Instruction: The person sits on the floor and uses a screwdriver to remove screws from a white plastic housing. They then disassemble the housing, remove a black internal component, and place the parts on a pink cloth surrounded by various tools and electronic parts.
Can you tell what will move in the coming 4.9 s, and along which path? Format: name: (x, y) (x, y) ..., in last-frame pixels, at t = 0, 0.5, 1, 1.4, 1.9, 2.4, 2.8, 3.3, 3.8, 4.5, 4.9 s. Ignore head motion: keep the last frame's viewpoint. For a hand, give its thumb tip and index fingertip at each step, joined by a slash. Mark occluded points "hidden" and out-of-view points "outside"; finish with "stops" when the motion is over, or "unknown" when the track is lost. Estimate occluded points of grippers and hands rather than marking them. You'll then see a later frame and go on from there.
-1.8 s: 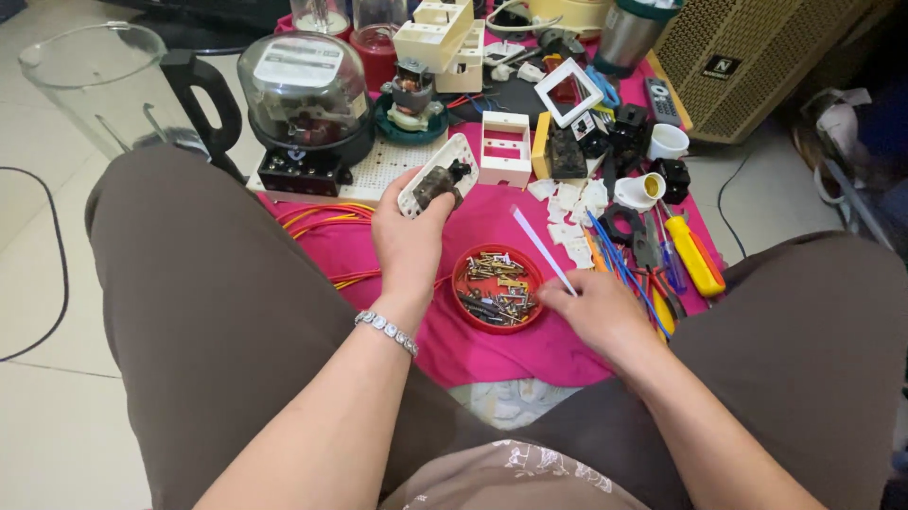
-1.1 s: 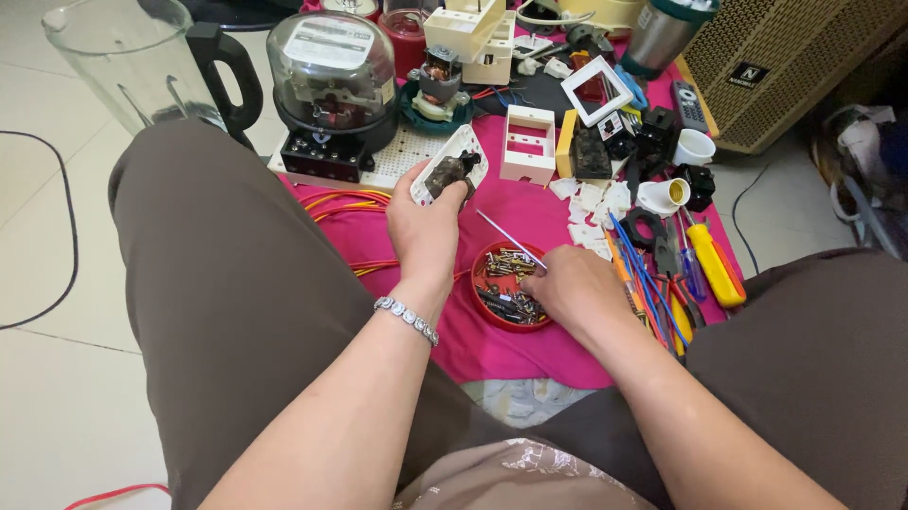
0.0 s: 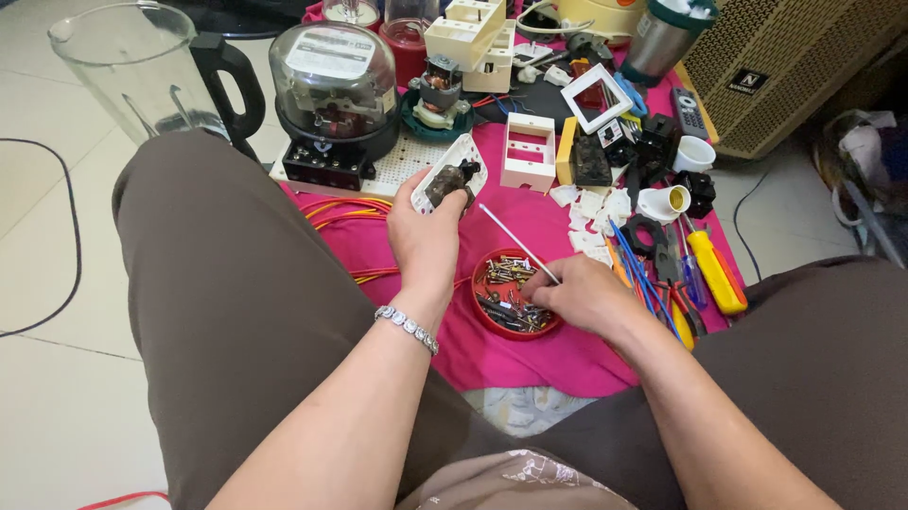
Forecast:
white plastic socket housing: (450, 173) (449, 172) (447, 172) (448, 171) (447, 171) (446, 174) (445, 172) (445, 173) (443, 173) (436, 170) (429, 171)
long red-handled screwdriver: (555, 280) (552, 279) (545, 286) (552, 280) (559, 271) (531, 267) (527, 265) stops
dark translucent terminal cover: (447, 184) (445, 183) (444, 183) (443, 183) (444, 183) (442, 186) (441, 184) (441, 185) (439, 183) (432, 180) (429, 181)
right hand: (535, 298)/(526, 293) (538, 295)/(522, 291) (534, 301)/(516, 301) (540, 292)/(521, 288) (546, 286)/(527, 275) (508, 278)/(504, 267) (502, 276)/(502, 273) (501, 273)/(506, 275) (505, 277)/(498, 271) stops

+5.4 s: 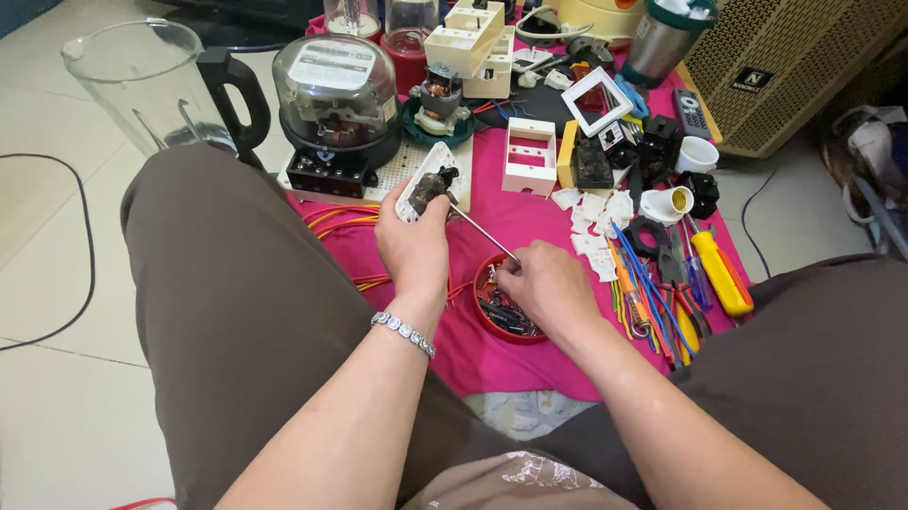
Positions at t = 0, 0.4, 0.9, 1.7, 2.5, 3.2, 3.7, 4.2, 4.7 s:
long red-handled screwdriver: (521, 265) (512, 262) (510, 263) (545, 270) (549, 264) (560, 268) (552, 269) (562, 271) (541, 302)
right hand: (499, 277)/(507, 280) (503, 274)/(505, 281) (501, 279)/(511, 278) (515, 290)/(518, 291) (521, 286)/(514, 277) (529, 289)/(520, 283) (539, 286)/(527, 268) (552, 284)/(544, 260) (554, 336)/(541, 296)

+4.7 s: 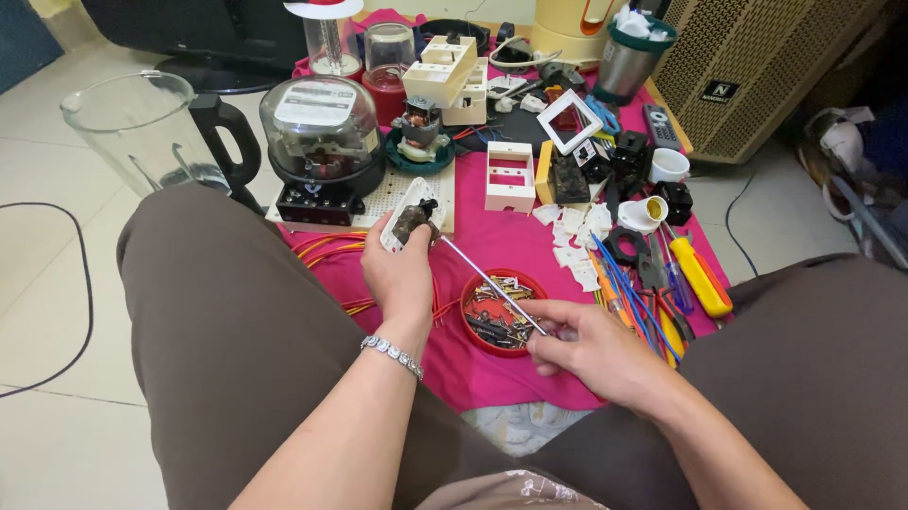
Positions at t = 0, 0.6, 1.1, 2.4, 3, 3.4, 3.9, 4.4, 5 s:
white plastic socket housing: (411, 214) (412, 216) (419, 211) (440, 195) (447, 198) (457, 200) (469, 211) (480, 235) (483, 240)
long red-handled screwdriver: (525, 315) (532, 304) (530, 304) (520, 292) (522, 295) (531, 300) (555, 305) (559, 309) (571, 310)
dark translucent terminal cover: (413, 224) (413, 224) (422, 223) (440, 217) (446, 222) (450, 224) (460, 239) (470, 258) (469, 262)
left hand: (428, 230)/(398, 216) (432, 231)/(401, 217) (434, 227)/(427, 209) (454, 228)/(448, 200) (461, 231)/(457, 210) (461, 235)/(461, 211) (472, 250)/(466, 209) (484, 271)/(483, 224) (473, 275)/(481, 230)
right hand: (538, 346)/(525, 309) (535, 318)/(523, 290) (540, 336)/(527, 296) (560, 304)/(547, 323) (535, 325)/(524, 289) (538, 336)/(536, 338) (557, 321)/(552, 315) (559, 325)/(558, 315) (578, 327)/(573, 320)

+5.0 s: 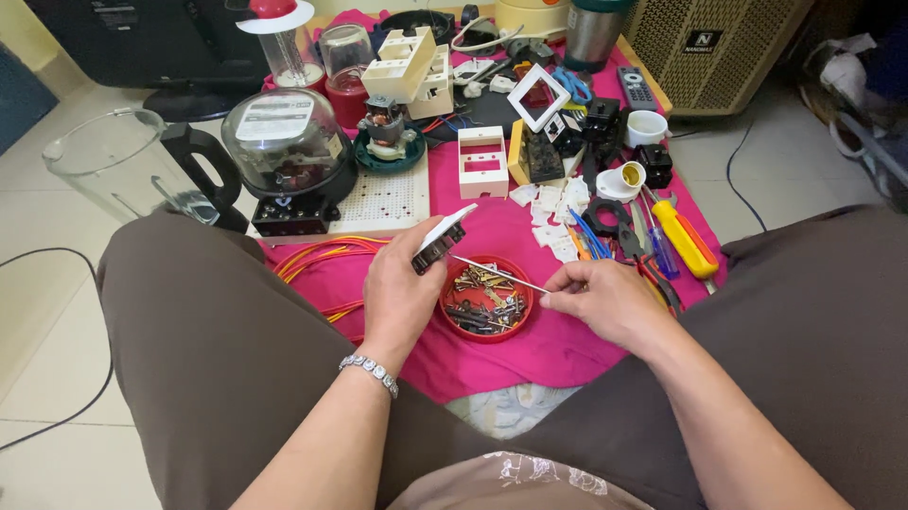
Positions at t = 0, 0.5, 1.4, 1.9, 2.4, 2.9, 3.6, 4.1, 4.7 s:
white plastic socket housing: (444, 231) (401, 211) (389, 214) (385, 211) (388, 208) (396, 210) (401, 211) (406, 214) (397, 212)
long red-handled screwdriver: (542, 289) (549, 297) (513, 278) (497, 282) (491, 286) (496, 285) (506, 291) (509, 291) (519, 292)
dark translucent terminal cover: (433, 254) (406, 230) (410, 221) (403, 216) (405, 212) (414, 217) (418, 218) (424, 220) (416, 219)
left hand: (438, 266)/(441, 221) (422, 231)/(406, 207) (425, 219)/(394, 201) (427, 221)/(395, 205) (427, 220)/(395, 200) (432, 231)/(405, 206) (434, 233)/(406, 208) (437, 234)/(411, 206) (430, 236)/(410, 218)
right hand: (549, 305)/(546, 298) (560, 309)/(558, 307) (512, 301)/(503, 275) (506, 293)/(493, 270) (499, 291)/(467, 288) (501, 296)/(484, 286) (504, 301)/(503, 293) (507, 304)/(506, 297) (519, 303)/(520, 296)

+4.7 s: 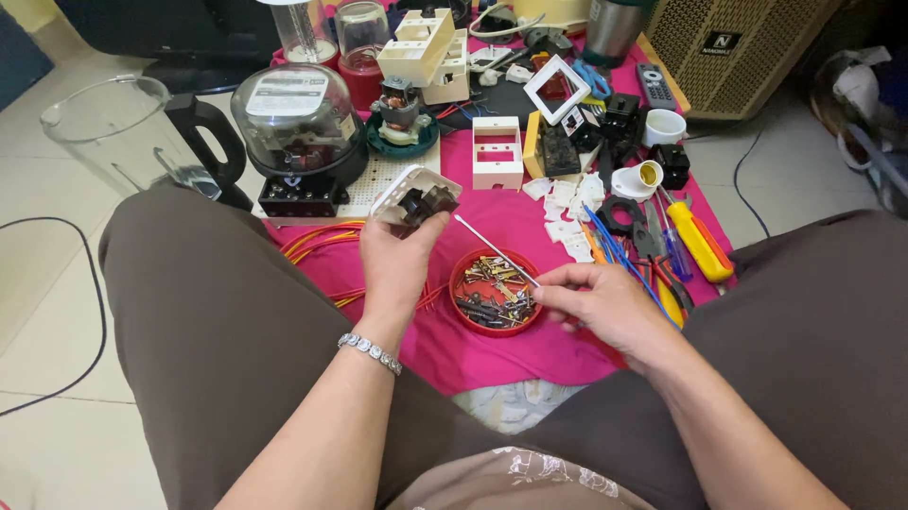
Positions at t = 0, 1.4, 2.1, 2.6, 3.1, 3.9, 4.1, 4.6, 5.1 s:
white plastic socket housing: (414, 195) (430, 213) (442, 217) (449, 222) (422, 208) (412, 206) (430, 207) (435, 213) (416, 212)
long red-handled screwdriver: (535, 285) (581, 280) (559, 282) (539, 284) stops
dark translucent terminal cover: (433, 204) (442, 217) (453, 222) (469, 203) (557, 168) (500, 226) stops
brass contact strip: hidden hidden hidden (459, 236) (442, 223) (435, 220) (453, 226) (464, 226) (543, 189)
left hand: (447, 222)/(427, 203) (425, 197)/(439, 211) (416, 194)/(449, 204) (420, 205)/(455, 214) (445, 196)/(434, 201) (434, 192)/(425, 202) (452, 199)/(438, 207) (461, 203)/(448, 212) (431, 200)/(425, 210)
right hand: (535, 296)/(535, 289) (593, 288)/(573, 265) (448, 245)/(463, 190) (469, 217)/(479, 185) (587, 165)/(571, 187) (537, 195)/(539, 184) (477, 221)/(475, 192) (469, 225)/(461, 212) (551, 199)/(554, 199)

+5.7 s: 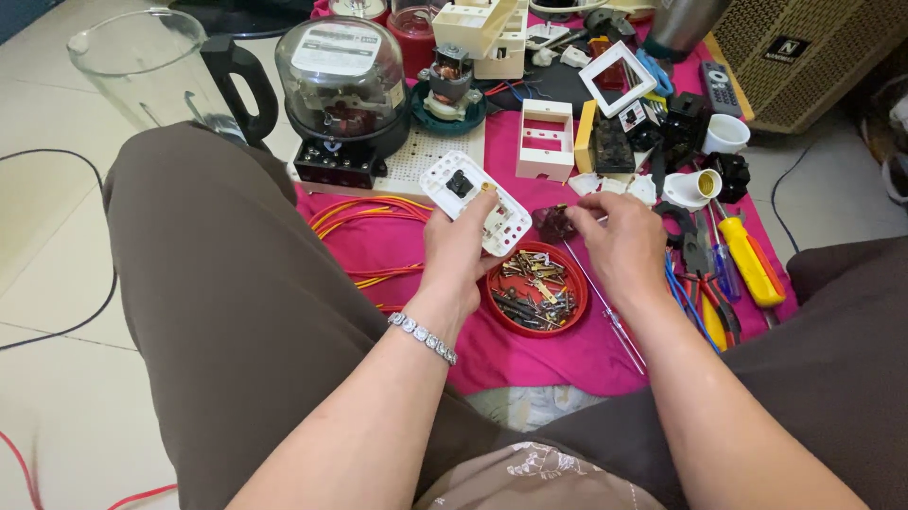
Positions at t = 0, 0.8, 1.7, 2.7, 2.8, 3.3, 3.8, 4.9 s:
white plastic socket housing: (475, 203) (481, 209) (474, 198) (483, 187) (493, 190) (507, 196) (533, 179) (530, 203)
dark translucent terminal cover: (553, 222) (553, 222) (553, 222) (572, 198) (560, 203) (574, 190) hidden hidden
brass contact strip: (490, 191) (562, 193) (554, 216) hidden hidden hidden hidden hidden
left hand: (497, 189)/(484, 197) (482, 180)/(486, 204) (487, 184)/(479, 195) (507, 197)/(499, 189) (521, 201)/(513, 190) (512, 164)/(503, 156) (498, 158)/(507, 154) (500, 182)/(505, 180)
right hand: (575, 210)/(580, 205) (556, 200)/(565, 184) (565, 212)/(586, 200) (556, 195)/(565, 180) (563, 190)/(567, 183) (553, 219)/(548, 207) (585, 190)/(588, 170) (575, 209)/(576, 192)

